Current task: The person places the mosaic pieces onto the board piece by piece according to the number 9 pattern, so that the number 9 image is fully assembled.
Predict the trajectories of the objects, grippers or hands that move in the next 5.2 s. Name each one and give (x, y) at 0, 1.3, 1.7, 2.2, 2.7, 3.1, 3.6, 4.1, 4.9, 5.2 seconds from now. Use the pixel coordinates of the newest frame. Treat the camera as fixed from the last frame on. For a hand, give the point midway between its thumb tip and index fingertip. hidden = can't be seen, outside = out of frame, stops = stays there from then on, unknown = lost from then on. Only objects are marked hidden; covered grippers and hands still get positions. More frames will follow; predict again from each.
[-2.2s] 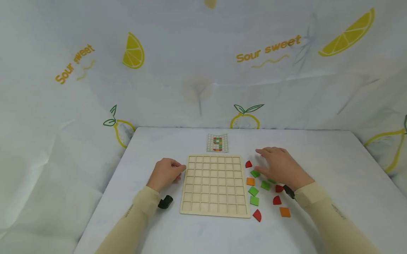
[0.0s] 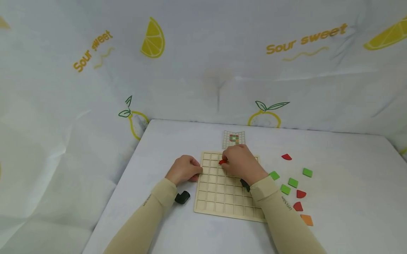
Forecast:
right hand: (229, 165) (228, 167) (228, 167) (228, 166) (229, 166) (241, 162) (297, 168) (314, 174) stops

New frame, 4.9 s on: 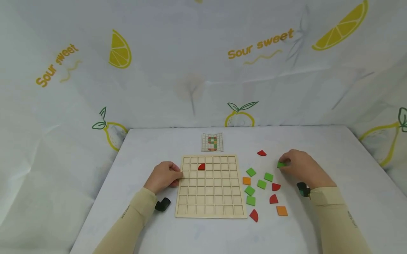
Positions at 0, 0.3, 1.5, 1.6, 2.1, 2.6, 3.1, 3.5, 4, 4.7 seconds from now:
green square tile: (282, 165) (281, 165) (263, 159) (256, 157) (221, 159) (210, 163) stops
right hand: (287, 168) (287, 168) (268, 162) (261, 160) (226, 160) (214, 165) stops

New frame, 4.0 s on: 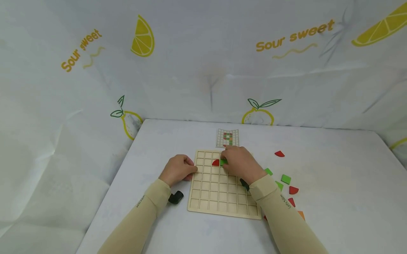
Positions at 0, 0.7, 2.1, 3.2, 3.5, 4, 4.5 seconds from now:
right hand: (229, 163) (229, 163) (282, 180) (276, 223) (278, 225) stops

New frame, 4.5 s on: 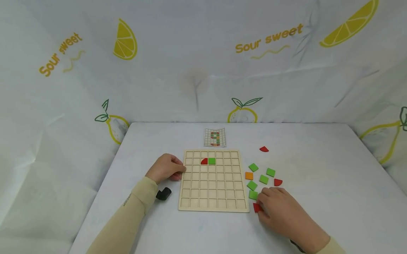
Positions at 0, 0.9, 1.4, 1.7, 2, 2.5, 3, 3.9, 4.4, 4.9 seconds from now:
red quarter-circle tile: (257, 207) (230, 163) (221, 161) stops
right hand: (265, 213) (236, 167) (228, 163) (227, 163) (227, 163) (226, 163) (227, 163) (278, 175) stops

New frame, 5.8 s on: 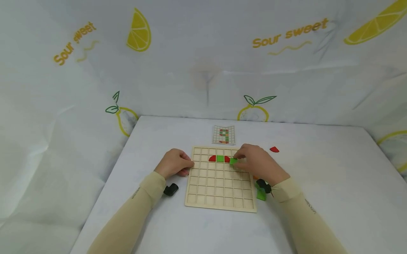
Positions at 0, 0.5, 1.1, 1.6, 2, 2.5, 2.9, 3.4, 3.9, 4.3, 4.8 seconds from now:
green square tile: (233, 162) (213, 164) stops
green square tile: (263, 167) (263, 167) (263, 167) (263, 167) (263, 167) (263, 167) (263, 167) (264, 166) (264, 166) (262, 166) (245, 164)
right hand: (239, 164) (219, 166) (218, 166) (217, 166) (223, 165) (260, 166) (271, 171) (271, 171) (272, 170) (270, 169) (252, 167)

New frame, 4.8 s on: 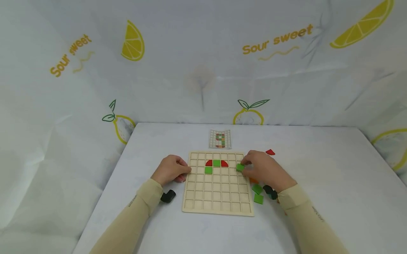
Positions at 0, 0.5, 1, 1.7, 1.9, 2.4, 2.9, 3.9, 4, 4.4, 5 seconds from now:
green square tile: (240, 167) (226, 170) stops
red quarter-circle tile: (270, 152) (270, 152) (270, 152) (270, 152) (270, 152) (270, 152) (270, 152) (273, 155) (273, 156) (257, 158) (219, 167)
right hand: (248, 170) (234, 171) (233, 171) (232, 171) (233, 171) (257, 166) (273, 156) (278, 158) (277, 159) (262, 162) (224, 171)

